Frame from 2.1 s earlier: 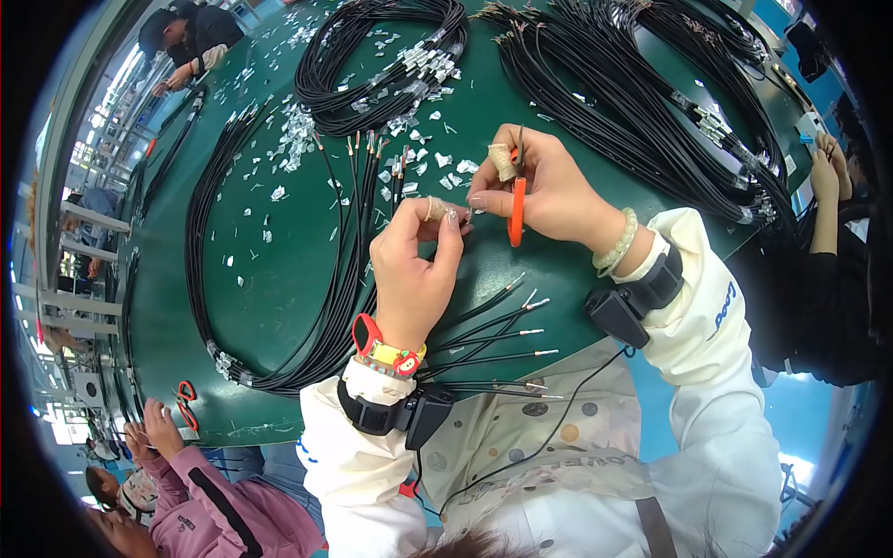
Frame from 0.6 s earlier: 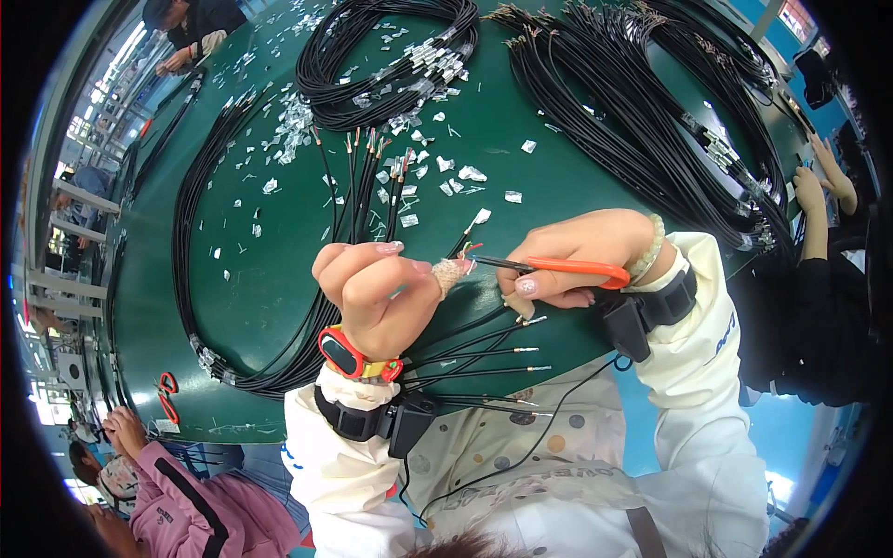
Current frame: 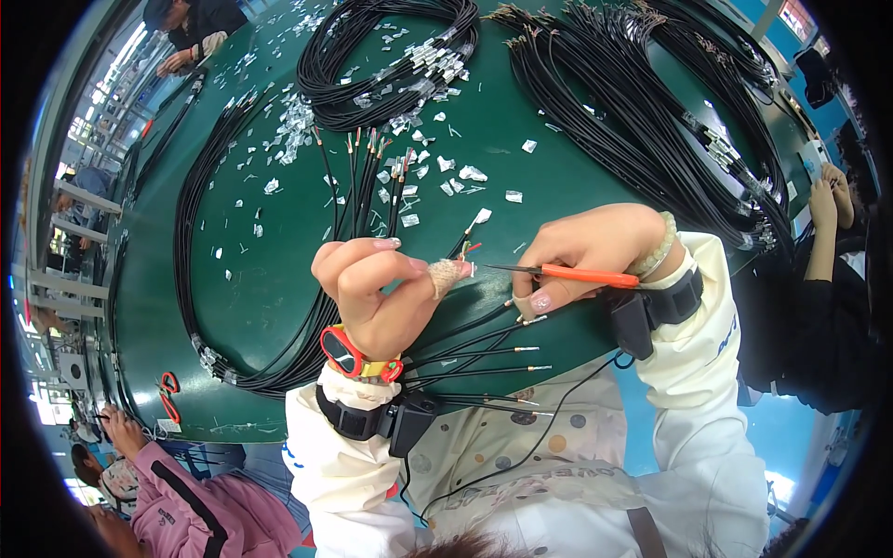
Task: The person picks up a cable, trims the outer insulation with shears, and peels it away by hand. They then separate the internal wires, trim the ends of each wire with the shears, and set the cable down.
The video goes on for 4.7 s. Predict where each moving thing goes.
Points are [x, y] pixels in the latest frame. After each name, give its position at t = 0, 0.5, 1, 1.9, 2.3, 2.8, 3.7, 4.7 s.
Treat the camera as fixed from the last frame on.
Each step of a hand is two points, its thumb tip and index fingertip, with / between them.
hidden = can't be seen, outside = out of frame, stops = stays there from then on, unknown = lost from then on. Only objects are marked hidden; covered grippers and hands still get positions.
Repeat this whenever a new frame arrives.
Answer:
orange-handled shears: [558, 273] [552, 275] [553, 274] [540, 241] [608, 132] [518, 206] [489, 206] [499, 216]
black cable: [452, 269] [460, 275] [460, 274] [466, 274] [392, 188] [418, 199] stops
black cable: [459, 243] [459, 243] [459, 243] [459, 243] [459, 243] [447, 241] [397, 235] [403, 240]
left hand: [448, 267]/[446, 277] [455, 278]/[448, 288] [465, 277]/[454, 287] [467, 261]/[463, 263] [443, 238]/[438, 229] [450, 250]/[439, 241] [410, 243]/[405, 234] [422, 250]/[440, 254]
right hand: [532, 309]/[539, 314] [530, 317]/[529, 318] [530, 315]/[522, 312] [515, 253]/[532, 293] [629, 105]/[563, 116] [467, 203]/[494, 189] [440, 225]/[471, 197] [447, 231]/[477, 204]

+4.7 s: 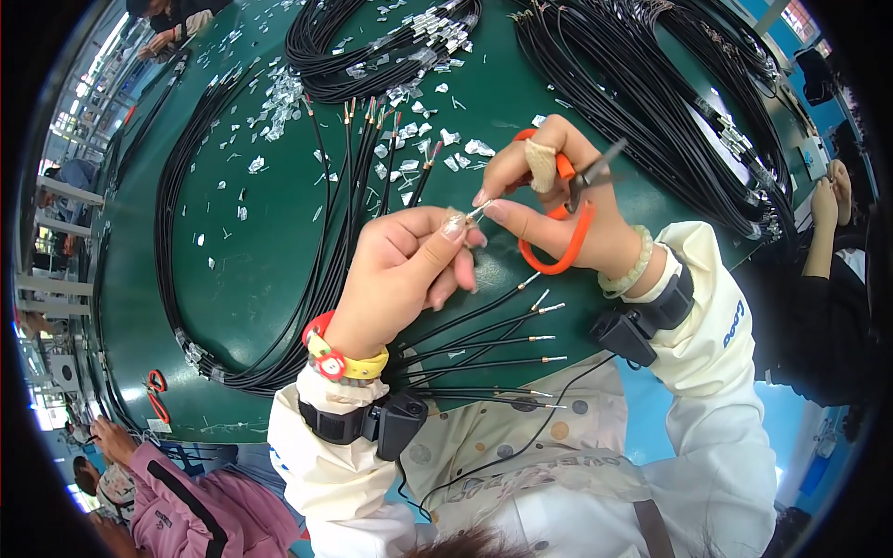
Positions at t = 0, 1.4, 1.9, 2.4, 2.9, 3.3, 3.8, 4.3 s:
orange-handled shears: [565, 195] [558, 248] [599, 197] [600, 175] [569, 202] [566, 182] [585, 160] [570, 189]
black cable: [462, 222] [511, 245] [513, 230] [506, 238] [476, 224] [521, 265] [502, 217] [459, 206]
left hand: [465, 235]/[485, 241] [518, 246]/[530, 251] [513, 237]/[519, 241] [514, 244]/[509, 249] [479, 224]/[493, 234] [523, 268]/[523, 268] [508, 225]/[497, 212] [473, 217]/[465, 211]
right hand: [495, 211]/[539, 178] [542, 311]/[532, 227] [545, 235]/[588, 186] [546, 204]/[582, 162] [507, 225]/[553, 193] [502, 215]/[546, 167] [529, 185]/[564, 145] [514, 232]/[564, 203]

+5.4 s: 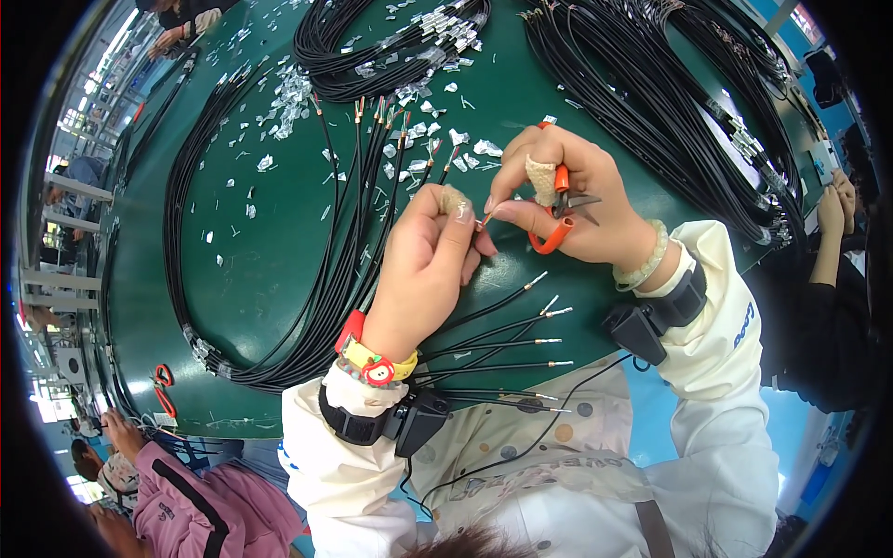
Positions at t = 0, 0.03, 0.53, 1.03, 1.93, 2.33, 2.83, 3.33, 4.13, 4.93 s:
orange-handled shears: [560, 205] [559, 204] [554, 199] [534, 231] [515, 231] [517, 210] [573, 207] [574, 226] [564, 231] [565, 215]
black cable: [474, 226] [474, 226] [484, 220] [454, 216] [451, 207] [450, 197] [463, 193] [461, 192] [461, 196] [454, 208]
left hand: [473, 207]/[474, 222] [471, 206]/[475, 222] [478, 201]/[485, 227] [437, 192]/[446, 217] [440, 187]/[446, 205] [447, 168]/[450, 183] [482, 166]/[480, 181] [481, 163]/[484, 183] [478, 170]/[474, 184] [485, 171]/[481, 184]
right hand: [503, 213]/[548, 188] [503, 213]/[548, 189] [502, 209]/[536, 185] [501, 216]/[497, 262] [479, 204]/[484, 281] [491, 151]/[489, 266] [546, 120]/[532, 253] [552, 143]/[545, 262] [528, 202]/[558, 271] [542, 167]/[548, 262]

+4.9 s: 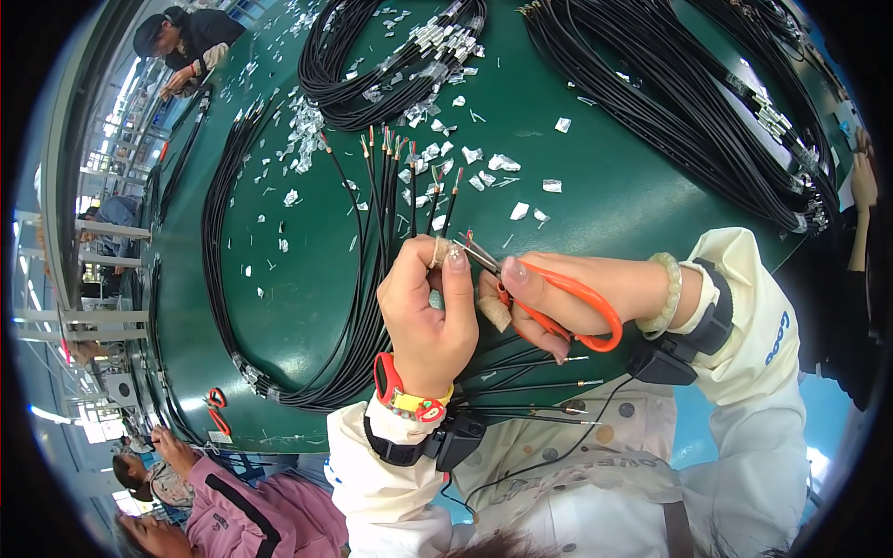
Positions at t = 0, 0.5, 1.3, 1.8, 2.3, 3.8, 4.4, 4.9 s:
orange-handled shears: [537, 290] [544, 273] [575, 200] [554, 223] [510, 268] [494, 320] [507, 322] [527, 259]
black cable: [509, 378] [509, 378] [509, 378] [471, 287] [413, 324] [400, 313] [416, 330] [419, 298]
left hand: [458, 251]/[459, 260] [464, 240]/[460, 250] [475, 262]/[454, 235] [477, 289]/[468, 287] [462, 303]/[458, 299] [419, 311]/[412, 322] [439, 306]/[439, 315] [436, 284]/[433, 293]
right hand: [503, 255]/[529, 328] [513, 218]/[526, 315] [552, 157]/[537, 187] [498, 222]/[523, 221] [463, 291]/[483, 260] [459, 373]/[470, 304] [451, 346]/[501, 347] [473, 284]/[503, 260]

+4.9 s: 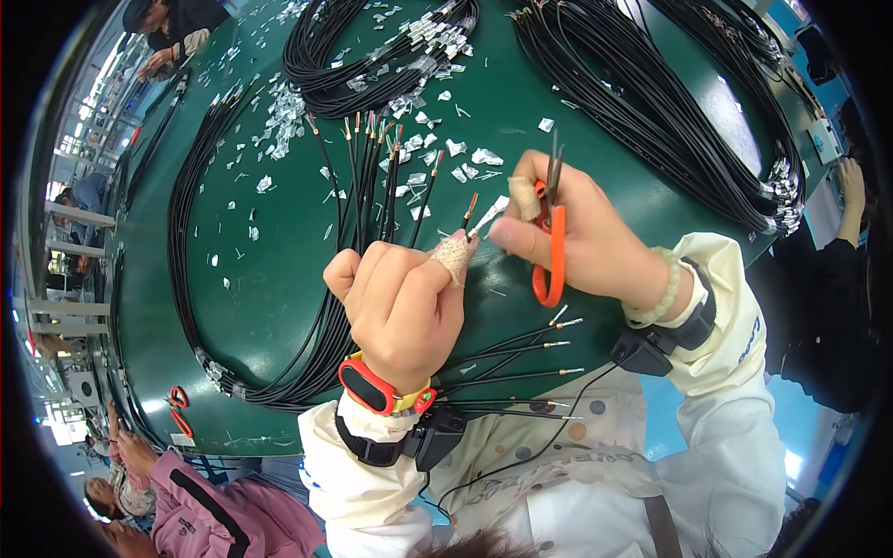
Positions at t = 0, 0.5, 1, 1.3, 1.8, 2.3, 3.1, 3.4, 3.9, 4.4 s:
orange-handled shears: [550, 223] [571, 221] [584, 243] [579, 260] [562, 210] [599, 212] [592, 181] [588, 195] [616, 267] [612, 250]
black cable: [469, 237] [480, 239] [519, 295] [521, 279] [470, 223] [485, 222] [431, 214] [460, 216] [446, 250] [461, 257]
left hand: [450, 249]/[452, 255] [474, 245]/[471, 244] [518, 292]/[518, 297] [547, 289]/[535, 300] [487, 238]/[486, 233] [513, 231]/[504, 219] [481, 199]/[471, 198] [514, 210]/[515, 206] [513, 237]/[514, 239] [523, 245]/[544, 251]
right hand: [492, 249]/[524, 224] [510, 236]/[548, 200] [549, 287]/[567, 242] [560, 294]/[567, 264] [529, 216]/[558, 198] [543, 216]/[585, 188] [548, 184]/[541, 199] [542, 196]/[545, 204] [597, 281]/[601, 312] [591, 265]/[591, 314]

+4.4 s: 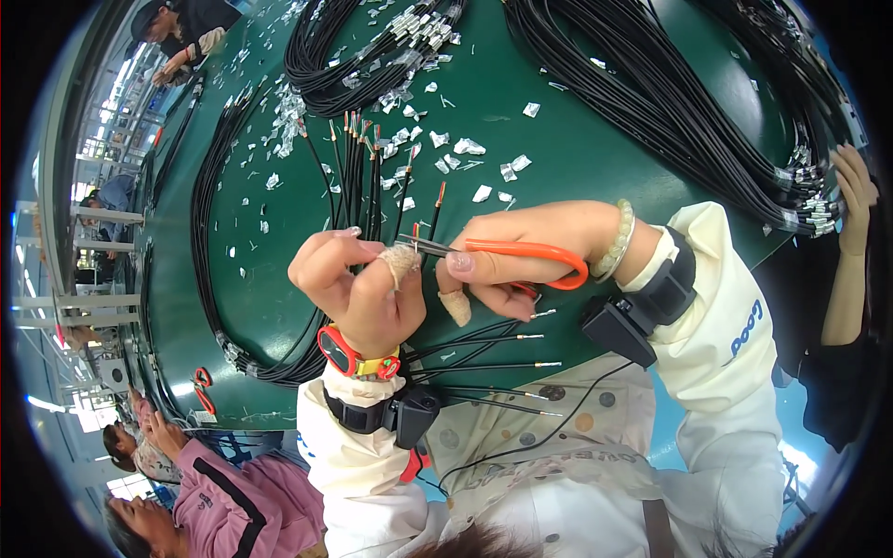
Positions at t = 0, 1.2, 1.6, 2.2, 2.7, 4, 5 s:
orange-handled shears: [491, 252] [461, 212] [428, 245] [425, 269] [434, 268] [442, 245] [441, 219]
black cable: [414, 251] [429, 208] stops
black cable: [507, 338] [447, 220] [450, 227] [451, 225] [423, 225] [459, 225] [444, 224]
left hand: [404, 249]/[405, 257] [412, 265]/[407, 260] [375, 266]/[373, 256] [368, 280]/[368, 266] [368, 271]/[355, 272] [403, 265]/[403, 265] [381, 264]/[401, 266]
right hand: [443, 270]/[480, 314] [406, 219]/[427, 204] [382, 254]/[399, 229] [400, 314]/[400, 241] [399, 297]/[412, 247] [417, 268]/[420, 240] [392, 240]/[418, 204]

